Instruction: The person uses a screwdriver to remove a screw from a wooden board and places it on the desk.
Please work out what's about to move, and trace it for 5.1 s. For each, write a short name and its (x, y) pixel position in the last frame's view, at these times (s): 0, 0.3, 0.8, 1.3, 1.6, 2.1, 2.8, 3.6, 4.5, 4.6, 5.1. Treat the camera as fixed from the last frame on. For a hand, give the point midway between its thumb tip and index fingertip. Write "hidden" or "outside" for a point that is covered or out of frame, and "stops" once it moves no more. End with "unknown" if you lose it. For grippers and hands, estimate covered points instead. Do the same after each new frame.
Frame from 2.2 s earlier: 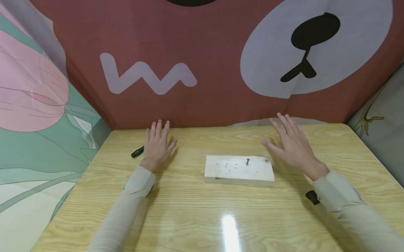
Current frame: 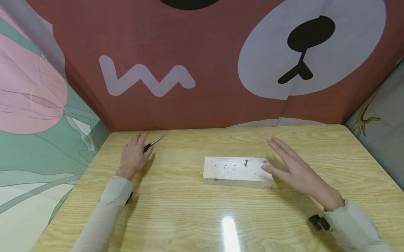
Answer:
black-handled screwdriver: (148, 146) (148, 146) (148, 146) (148, 146) (153, 147) (152, 148) (154, 150) (156, 149) (171, 148) (174, 148) (188, 147)
left hand: (151, 139) (149, 141) (149, 144) (149, 148) (147, 149) (145, 152) (146, 153) (148, 151) (160, 149) (162, 149) (172, 147)
right hand: (267, 152) (265, 155) (263, 158) (261, 162) (260, 163) (259, 166) (260, 169) (261, 170) stops

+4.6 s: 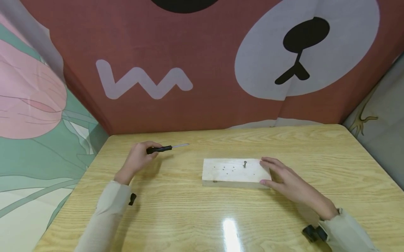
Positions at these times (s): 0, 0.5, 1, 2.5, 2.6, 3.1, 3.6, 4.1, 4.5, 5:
black-handled screwdriver: (167, 148) (175, 147) (178, 146) (184, 142) (186, 142) (193, 141) (202, 140) (210, 140) (220, 140) (233, 142)
left hand: (161, 151) (170, 149) (173, 148) (179, 139) (181, 138) (189, 135) (198, 134) (207, 134) (217, 133) (233, 133)

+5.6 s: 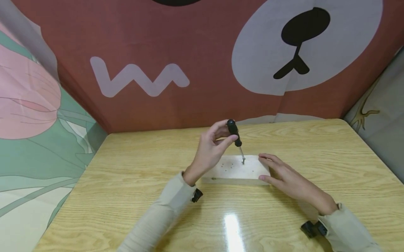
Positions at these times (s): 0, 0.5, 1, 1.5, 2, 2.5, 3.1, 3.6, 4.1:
left hand: (238, 131) (243, 130) (248, 132) (250, 134) (247, 135) (246, 136) (247, 135) stops

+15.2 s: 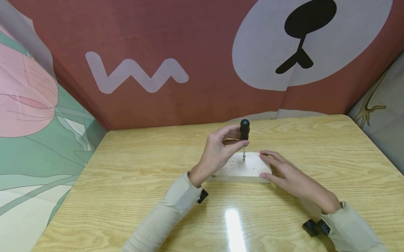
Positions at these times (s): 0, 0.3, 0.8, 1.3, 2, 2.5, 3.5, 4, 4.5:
black-handled screwdriver: (244, 139) (244, 139) (244, 140) (244, 139) (237, 135) (229, 135) (220, 136) (216, 137) (211, 138)
left hand: (249, 136) (249, 136) (250, 137) (249, 137) (241, 133) (232, 134) (221, 136) (217, 137) (209, 139)

